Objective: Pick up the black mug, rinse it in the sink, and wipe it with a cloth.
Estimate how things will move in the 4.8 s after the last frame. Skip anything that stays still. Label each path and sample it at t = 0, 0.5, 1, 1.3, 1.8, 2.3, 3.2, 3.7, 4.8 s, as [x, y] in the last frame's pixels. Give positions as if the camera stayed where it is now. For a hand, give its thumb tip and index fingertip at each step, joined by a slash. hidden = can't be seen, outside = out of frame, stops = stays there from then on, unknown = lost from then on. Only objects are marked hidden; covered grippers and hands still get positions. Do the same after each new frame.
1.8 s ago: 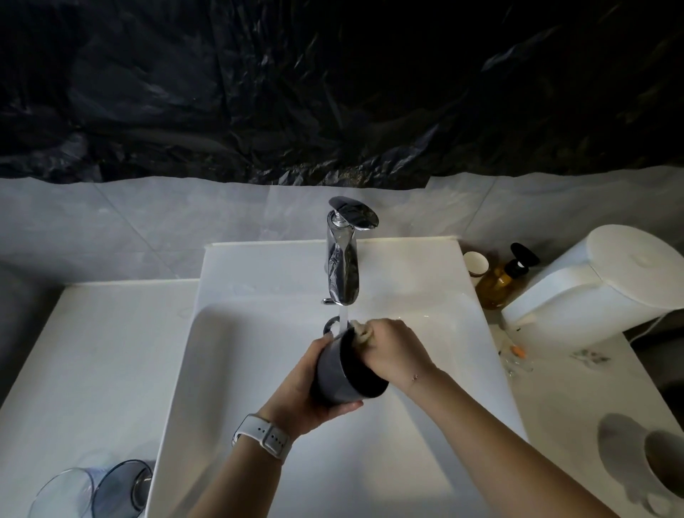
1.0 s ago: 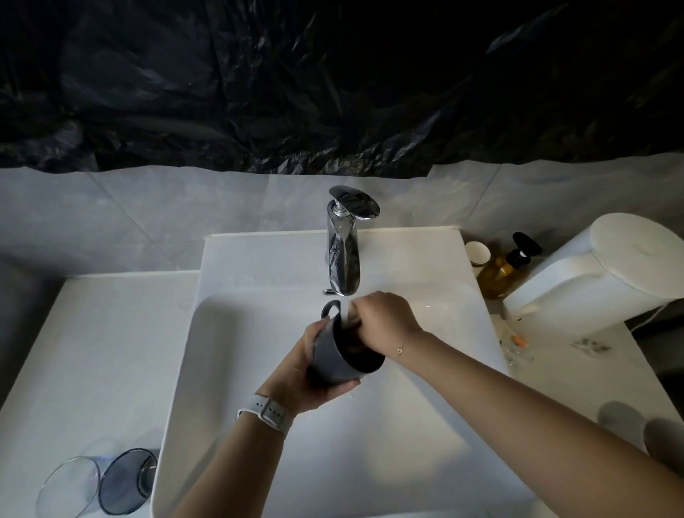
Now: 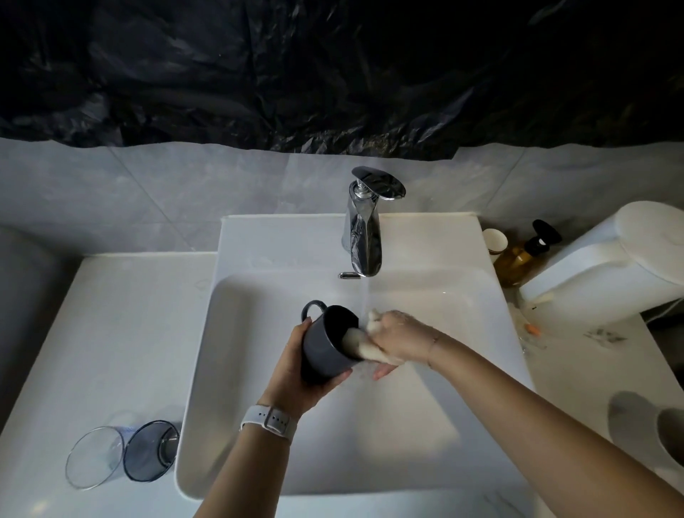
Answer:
black mug: [330, 342] [347, 345] [341, 337] [340, 342] [347, 329] [338, 340] [301, 348] [280, 323] [161, 368]
cream spotted cloth: [363, 342] [374, 324] [371, 334] [365, 304] [387, 322] [366, 309] [400, 378] [381, 385] [310, 386]
left hand: [316, 322]/[333, 326] [331, 319]/[343, 325] [331, 313]/[349, 318] [325, 311]/[336, 318] [338, 302]/[354, 315] [335, 318]/[356, 331] [312, 342]/[291, 362] [301, 361]/[289, 359] [125, 365]/[126, 386]
right hand: [367, 334]/[368, 345] [349, 327]/[366, 354] [341, 361]/[356, 353] [328, 307]/[332, 314] [355, 320]/[356, 337] [335, 305]/[353, 321] [383, 310]/[377, 346] [355, 335]/[359, 370] [299, 345]/[300, 376]

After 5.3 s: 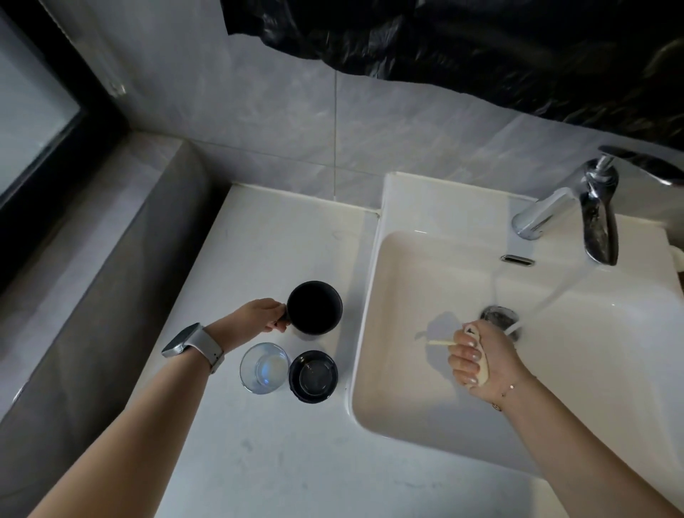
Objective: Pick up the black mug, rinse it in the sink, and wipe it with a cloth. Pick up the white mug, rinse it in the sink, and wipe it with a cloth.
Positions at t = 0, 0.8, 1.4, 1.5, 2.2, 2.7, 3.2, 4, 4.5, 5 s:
white mug: outside outside outside outside outside [672, 377] [513, 304] [538, 305] [530, 334] [532, 355]
cream spotted cloth: [478, 358] [680, 474] outside outside outside outside [626, 360] [616, 322] [605, 332] [613, 361]
left hand: [280, 310]/[287, 324] [560, 428]/[598, 418] outside outside outside outside [516, 317]/[517, 335] [548, 311]/[548, 334] [520, 325]/[523, 343] [516, 346]/[525, 349]
right hand: [460, 332]/[474, 346] [673, 438]/[661, 428] outside outside outside outside [607, 339]/[609, 332] [563, 353]/[584, 280] [572, 356]/[560, 322] [568, 355]/[557, 342]

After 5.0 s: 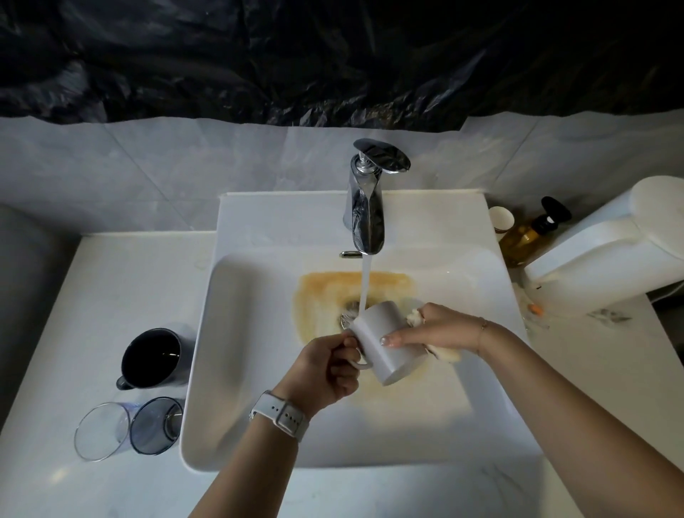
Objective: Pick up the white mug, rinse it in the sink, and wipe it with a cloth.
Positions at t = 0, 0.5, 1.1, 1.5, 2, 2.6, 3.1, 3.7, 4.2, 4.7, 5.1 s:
white mug: [385, 342] [378, 317] [364, 298] [359, 293] [363, 302] [343, 300] [358, 307] [360, 313] [355, 318] [352, 313] [357, 320]
cream spotted cloth: [430, 334] [433, 349] [408, 315] [413, 311] [389, 284] [368, 309] [398, 324] [451, 352] [425, 297] [427, 299] [379, 292]
left hand: [351, 341]/[346, 345] [352, 330]/[353, 353] [316, 295]/[329, 299] [335, 270]/[373, 282] [354, 281]/[376, 284] [340, 286]/[368, 286] [341, 277]/[349, 282] [353, 273]/[345, 273] [330, 287]/[343, 295] [325, 284]/[338, 288] [330, 292]/[335, 293]
right hand: [382, 341]/[393, 326] [406, 317]/[400, 320] [395, 300]/[412, 315] [390, 285]/[395, 308] [382, 295]/[385, 268] [370, 317]/[348, 299] [394, 318]/[387, 318] [451, 337]/[453, 349] [451, 268]/[433, 293] [453, 268]/[459, 306] [390, 274]/[373, 293]

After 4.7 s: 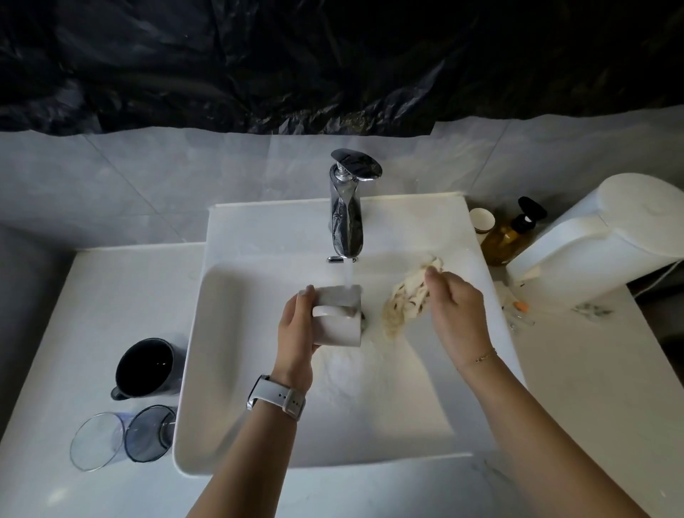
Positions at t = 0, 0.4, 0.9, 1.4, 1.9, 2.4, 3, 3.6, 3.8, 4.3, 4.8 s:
white mug: [337, 315] [342, 322] [348, 313] [346, 301] [339, 302] [354, 304] [334, 307] [341, 318] [335, 311] [339, 306] [334, 309]
cream spotted cloth: [407, 299] [359, 294] [344, 293] [349, 289] [334, 303] [351, 301] [346, 304] [342, 306] [336, 299] [335, 310] [331, 325]
left hand: [311, 288]/[324, 292] [315, 296]/[322, 297] [328, 284]/[327, 279] [322, 277]/[330, 270] [306, 274]/[344, 290] [322, 274]/[345, 285] [304, 284]/[313, 287] [312, 293]/[322, 288] [303, 285]/[320, 280] [309, 280]/[323, 283] [303, 282]/[335, 293]
right hand: [431, 268]/[437, 304] [369, 276]/[354, 294] [342, 294]/[352, 282] [332, 278]/[319, 280] [327, 315]/[332, 303] [335, 313]/[333, 301] [336, 264]/[331, 281] [326, 297]/[318, 302] [323, 294]/[317, 292] [324, 308]/[317, 308] [315, 336]/[317, 319]

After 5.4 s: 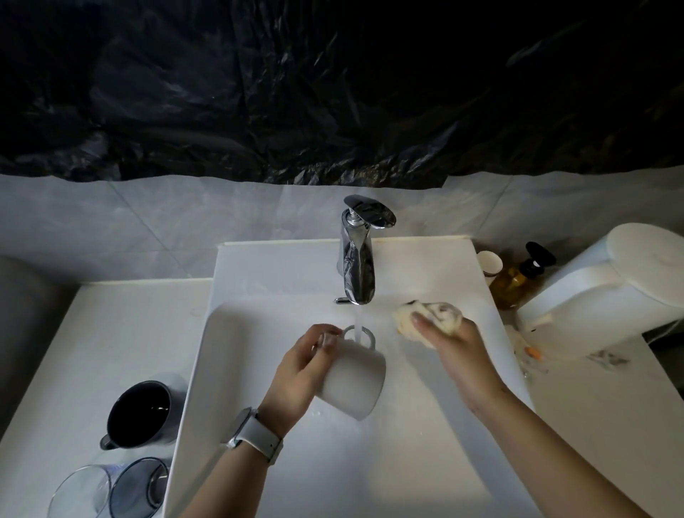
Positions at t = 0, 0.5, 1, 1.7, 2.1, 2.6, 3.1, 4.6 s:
white mug: [352, 376] [347, 395] [336, 354] [333, 371] [346, 360] [349, 373] [338, 365] [359, 359]
cream spotted cloth: [426, 320] [371, 342] [374, 331] [369, 361] [389, 364] [368, 336] [359, 342] [346, 399]
left hand: [332, 336]/[344, 336] [343, 346]/[343, 347] [335, 335]/[341, 342] [331, 356]/[326, 355] [317, 366]/[349, 368] [320, 354]/[342, 353] [304, 357]/[326, 353] [323, 368]/[331, 391]
right hand: [412, 317]/[411, 316] [358, 346]/[352, 350] [359, 333]/[359, 340] [353, 338]/[353, 354] [385, 352]/[376, 361] [373, 345]/[372, 360] [365, 341]/[360, 354] [389, 337]/[340, 353]

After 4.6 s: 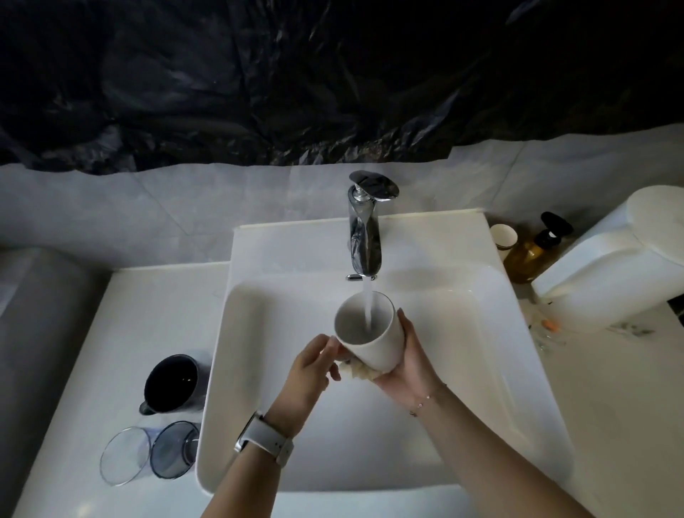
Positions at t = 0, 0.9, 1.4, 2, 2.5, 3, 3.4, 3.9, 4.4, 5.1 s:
white mug: [370, 331] [363, 327] [367, 324] [351, 339] [353, 323] [379, 329] [373, 322] [360, 324] [349, 306] [360, 321]
cream spotted cloth: [358, 370] [382, 339] [374, 350] [377, 340] [374, 335] [457, 368] [452, 348] [388, 292] [384, 295] [373, 322]
left hand: [335, 340]/[344, 361] [344, 335]/[328, 353] [349, 323]/[335, 335] [333, 312]/[344, 319] [338, 302]/[355, 313] [385, 302]/[369, 299] [360, 304]/[375, 317] [346, 303]/[366, 311] [325, 302]/[347, 307] [351, 303]/[379, 310]
right hand: [398, 310]/[352, 327] [399, 350]/[399, 350] [358, 358]/[371, 352] [356, 335]/[353, 336] [345, 344]/[349, 342] [442, 358]/[440, 367] [450, 372]/[432, 337] [369, 309]/[378, 298] [387, 299]/[384, 298] [370, 343]/[372, 344]

